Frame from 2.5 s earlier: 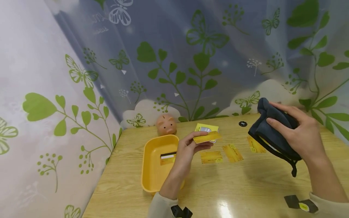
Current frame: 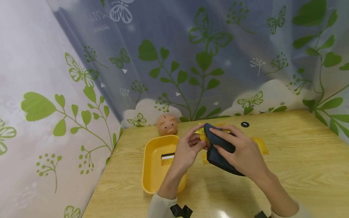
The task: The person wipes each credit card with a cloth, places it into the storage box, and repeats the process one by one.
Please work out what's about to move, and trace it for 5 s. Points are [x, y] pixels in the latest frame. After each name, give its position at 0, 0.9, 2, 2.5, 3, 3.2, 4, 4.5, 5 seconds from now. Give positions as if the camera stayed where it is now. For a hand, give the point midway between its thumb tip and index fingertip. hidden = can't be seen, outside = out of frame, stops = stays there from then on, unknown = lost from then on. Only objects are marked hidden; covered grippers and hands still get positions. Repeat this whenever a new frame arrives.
dark blue cloth: [220, 149] [243, 138] [212, 151] [211, 146] [221, 141] [227, 139] [237, 139] [214, 151] [214, 149]
yellow credit card: [210, 132] [210, 131] [215, 129] [215, 128] [209, 130] [207, 131] [205, 127] [210, 126] [213, 127]
left hand: [204, 132] [199, 129] [206, 131] [205, 130] [203, 129] [201, 128] [195, 126] [200, 128] [202, 129]
right hand: [212, 138] [231, 127] [203, 140] [206, 144] [215, 140] [219, 137] [227, 130] [205, 146] [206, 144]

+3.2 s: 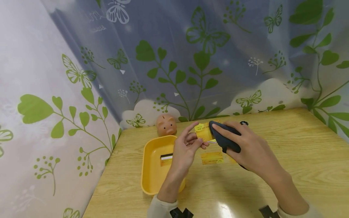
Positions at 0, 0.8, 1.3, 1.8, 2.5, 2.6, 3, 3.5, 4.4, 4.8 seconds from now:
dark blue cloth: [226, 139] [235, 139] [212, 151] [213, 149] [224, 146] [226, 145] [234, 142] [240, 137] stops
yellow credit card: [206, 131] [203, 127] [208, 126] [211, 127] [202, 129] [202, 129] [203, 129] [205, 127] [198, 125] [198, 124]
left hand: [200, 128] [193, 126] [198, 128] [200, 129] [196, 127] [196, 127] [195, 127] [194, 127] [190, 126] [190, 127]
right hand: [218, 137] [225, 130] [204, 146] [204, 145] [212, 138] [214, 137] [221, 131] [230, 127] unknown

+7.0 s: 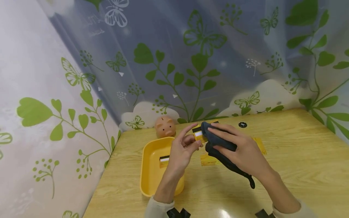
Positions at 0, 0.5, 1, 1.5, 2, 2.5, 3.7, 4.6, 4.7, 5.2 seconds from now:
dark blue cloth: [223, 147] [234, 140] [231, 142] [207, 152] [212, 150] [223, 145] [212, 152] [219, 151] [221, 151] [233, 145]
yellow credit card: [203, 131] [203, 132] [202, 133] [211, 130] [209, 128] [201, 131] [209, 129] [203, 133] [200, 135] [195, 134]
left hand: [198, 131] [194, 130] [194, 130] [197, 134] [197, 132] [195, 131] [198, 132] [197, 134] [195, 135] [185, 133]
right hand: [211, 138] [220, 131] [219, 133] [198, 146] [202, 143] [212, 136] [201, 144] [208, 142] [209, 142] [221, 135]

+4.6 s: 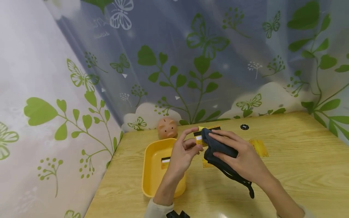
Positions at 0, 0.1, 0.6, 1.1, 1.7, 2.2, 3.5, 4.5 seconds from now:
dark blue cloth: [221, 152] [223, 152] [235, 147] [242, 144] [247, 141] [248, 141] [256, 144] [267, 147]
yellow credit card: [205, 134] [203, 136] [197, 135] [181, 136] [164, 145] [165, 155] [170, 160] [171, 162]
left hand: [199, 135] [198, 136] [187, 134] [173, 135] [158, 142] [160, 150] [164, 154] [172, 145]
right hand: [210, 143] [212, 143] [223, 136] [230, 133] [235, 131] [237, 131] [245, 133] [256, 135]

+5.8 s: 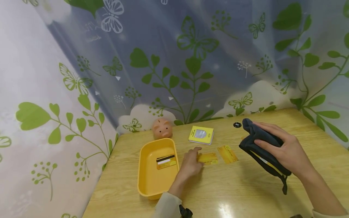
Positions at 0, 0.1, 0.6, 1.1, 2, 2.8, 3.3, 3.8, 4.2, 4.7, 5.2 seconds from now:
dark blue cloth: [260, 142] [260, 142] [260, 143] [260, 143] [260, 143] [259, 143] [248, 144] [223, 143] [213, 143] [206, 147] [210, 143]
yellow credit card: [208, 159] [208, 159] [209, 159] [208, 160] [207, 160] [209, 155] [212, 140] [203, 132] [204, 124] [204, 125] [201, 124]
left hand: [201, 154] [200, 154] [202, 157] [202, 158] [202, 160] [206, 153] [206, 139] [202, 132] [196, 130] stops

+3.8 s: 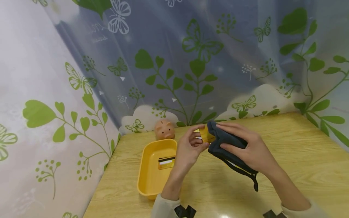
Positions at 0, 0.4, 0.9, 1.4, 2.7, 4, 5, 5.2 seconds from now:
dark blue cloth: [227, 145] [217, 145] [210, 149] [214, 145] [227, 140] [211, 146] [227, 141] [221, 142]
yellow credit card: [207, 133] [209, 125] [209, 127] [206, 126] [200, 130] [203, 127] [200, 131] [200, 132]
left hand: [205, 134] [200, 132] [198, 132] [198, 131] [193, 130] stops
right hand: [218, 135] [207, 137] [201, 142] [205, 139] [214, 132] [202, 139] [215, 131] [209, 134]

